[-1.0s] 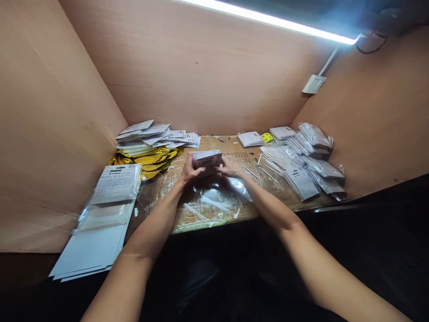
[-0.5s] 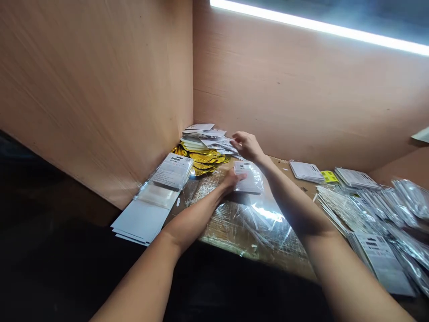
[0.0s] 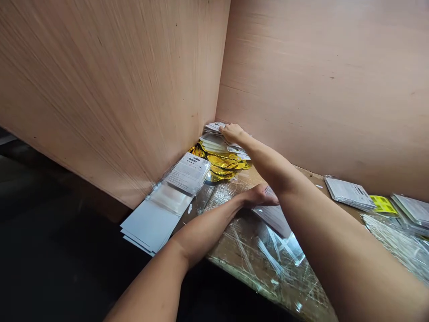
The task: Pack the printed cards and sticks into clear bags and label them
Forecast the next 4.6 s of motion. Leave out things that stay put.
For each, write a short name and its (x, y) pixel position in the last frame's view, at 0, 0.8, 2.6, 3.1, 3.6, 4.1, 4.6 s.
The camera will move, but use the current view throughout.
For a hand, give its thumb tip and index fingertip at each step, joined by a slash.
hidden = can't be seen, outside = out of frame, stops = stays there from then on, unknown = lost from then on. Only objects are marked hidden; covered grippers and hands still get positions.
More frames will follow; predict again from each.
stack of printed cards: (267, 181) (255, 166) (252, 164) (267, 179) (269, 179) (415, 289) (413, 309)
card with gold letter: hidden hidden hidden hidden (347, 189) outside hidden
right hand: (225, 135)/(224, 132) (328, 201)/(320, 194) (302, 180)/(306, 174) (293, 180)/(291, 169) (356, 199)/(350, 195) outside outside/(424, 313)

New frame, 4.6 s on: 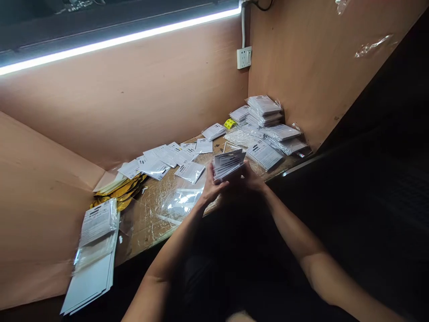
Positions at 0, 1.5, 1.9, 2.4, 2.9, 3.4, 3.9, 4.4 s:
stack of printed cards: (229, 166) (232, 180) (240, 199) (234, 215) (235, 242) (233, 253) (232, 236) (232, 230)
clear plastic bag: hidden hidden (190, 202) (191, 199) (191, 207) (208, 208) (212, 204) (206, 200)
right hand: (233, 181)/(236, 163) (232, 189)/(235, 180) (241, 203)/(243, 196) (235, 212)/(237, 208) (235, 226)/(230, 224) (234, 242)/(228, 244) (230, 231)/(230, 232) (230, 226)/(236, 220)

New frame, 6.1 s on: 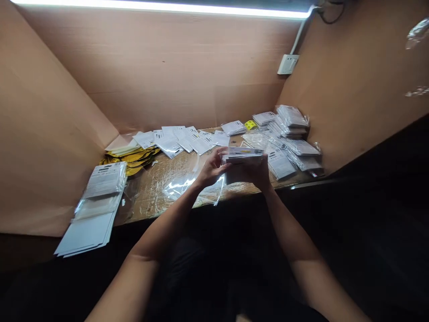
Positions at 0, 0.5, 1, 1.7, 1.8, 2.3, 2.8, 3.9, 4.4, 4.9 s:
stack of printed cards: (243, 163) (240, 170) (241, 171) (238, 162) (238, 164) (242, 167) (242, 178) (244, 166) (246, 164) (246, 178)
clear plastic bag: (238, 166) (238, 173) (239, 175) (237, 169) (237, 169) (242, 170) (242, 180) (244, 169) (245, 167) (247, 182)
left hand: (227, 166)/(226, 151) (233, 175)/(234, 162) (237, 175)/(235, 163) (237, 165)/(233, 161) (237, 166)/(233, 161) (238, 170)/(237, 163) (242, 173)/(236, 158) (248, 173)/(249, 159) (248, 173)/(250, 159) (246, 191)/(252, 176)
right hand: (242, 167)/(251, 157) (251, 173)/(247, 170) (252, 174)/(251, 165) (253, 168)/(252, 158) (256, 169)/(253, 156) (251, 171)/(258, 157) (253, 184)/(256, 176) (241, 188)/(235, 188) (236, 188)/(236, 191) (293, 218)/(292, 222)

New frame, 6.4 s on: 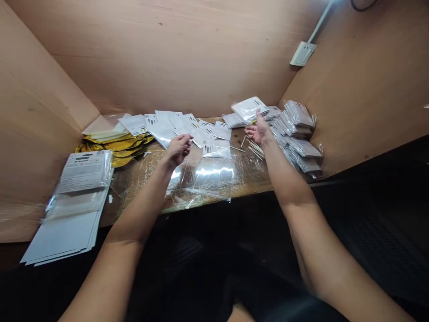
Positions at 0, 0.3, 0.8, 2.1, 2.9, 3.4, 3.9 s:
stack of printed cards: (217, 149) (215, 149) (201, 135) (190, 103) (175, 144) (178, 134) (180, 136)
left hand: (194, 133)/(192, 139) (180, 138)/(178, 142) (185, 143)/(185, 144) (183, 143)/(180, 138) (168, 140)/(167, 134) (178, 141)/(168, 131) (187, 149)/(179, 137)
right hand: (241, 115)/(242, 124) (217, 151)/(216, 138) (206, 131)/(213, 131) (198, 100)/(201, 96) (219, 128)/(226, 129) (188, 142)/(190, 133) (189, 132)/(188, 122)

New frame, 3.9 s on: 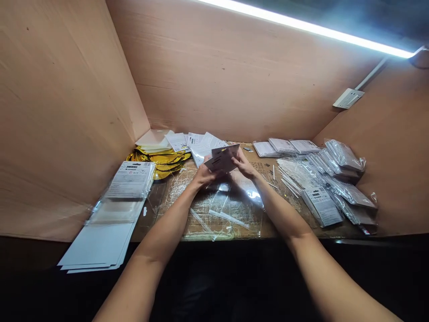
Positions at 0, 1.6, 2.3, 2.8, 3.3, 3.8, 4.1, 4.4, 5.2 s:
stack of printed cards: (222, 160) (167, 147) (182, 153) (168, 148) (191, 153) (205, 163) (204, 163) (209, 161) (203, 156)
small bunch of gold-letter cards: hidden (219, 150) (209, 149) (223, 148) (230, 160) (235, 155) (231, 159) (219, 151) hidden
left hand: (223, 173)/(217, 160) (163, 144)/(171, 143) (178, 150)/(182, 148) (164, 147)/(173, 147) (185, 151)/(190, 151) (205, 163)/(208, 157) (206, 163)/(207, 158) (211, 162)/(206, 155) (207, 163)/(201, 155)
right hand: (232, 158)/(228, 147) (214, 152)/(223, 138) (206, 155)/(209, 149) (231, 149)/(234, 147) (239, 151)/(238, 154) (244, 161)/(240, 164) (239, 167)/(236, 166) (231, 151)/(229, 145) (223, 155)/(226, 151)

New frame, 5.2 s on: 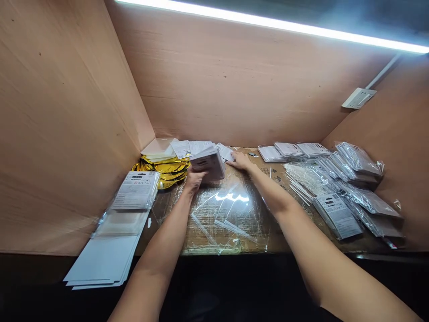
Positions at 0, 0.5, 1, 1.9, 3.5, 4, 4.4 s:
stack of printed cards: (207, 165) (205, 160) (201, 157) (186, 154) (307, 215) (323, 230) (344, 249)
left hand: (211, 170)/(205, 161) (200, 164)/(199, 157) (197, 162)/(198, 157) (183, 155)/(186, 152) (308, 236)/(297, 202) unknown
right hand: (228, 160)/(231, 156) (226, 155)/(222, 160) (218, 157)/(216, 157) (219, 162)/(222, 158) (305, 230)/(304, 205) unknown

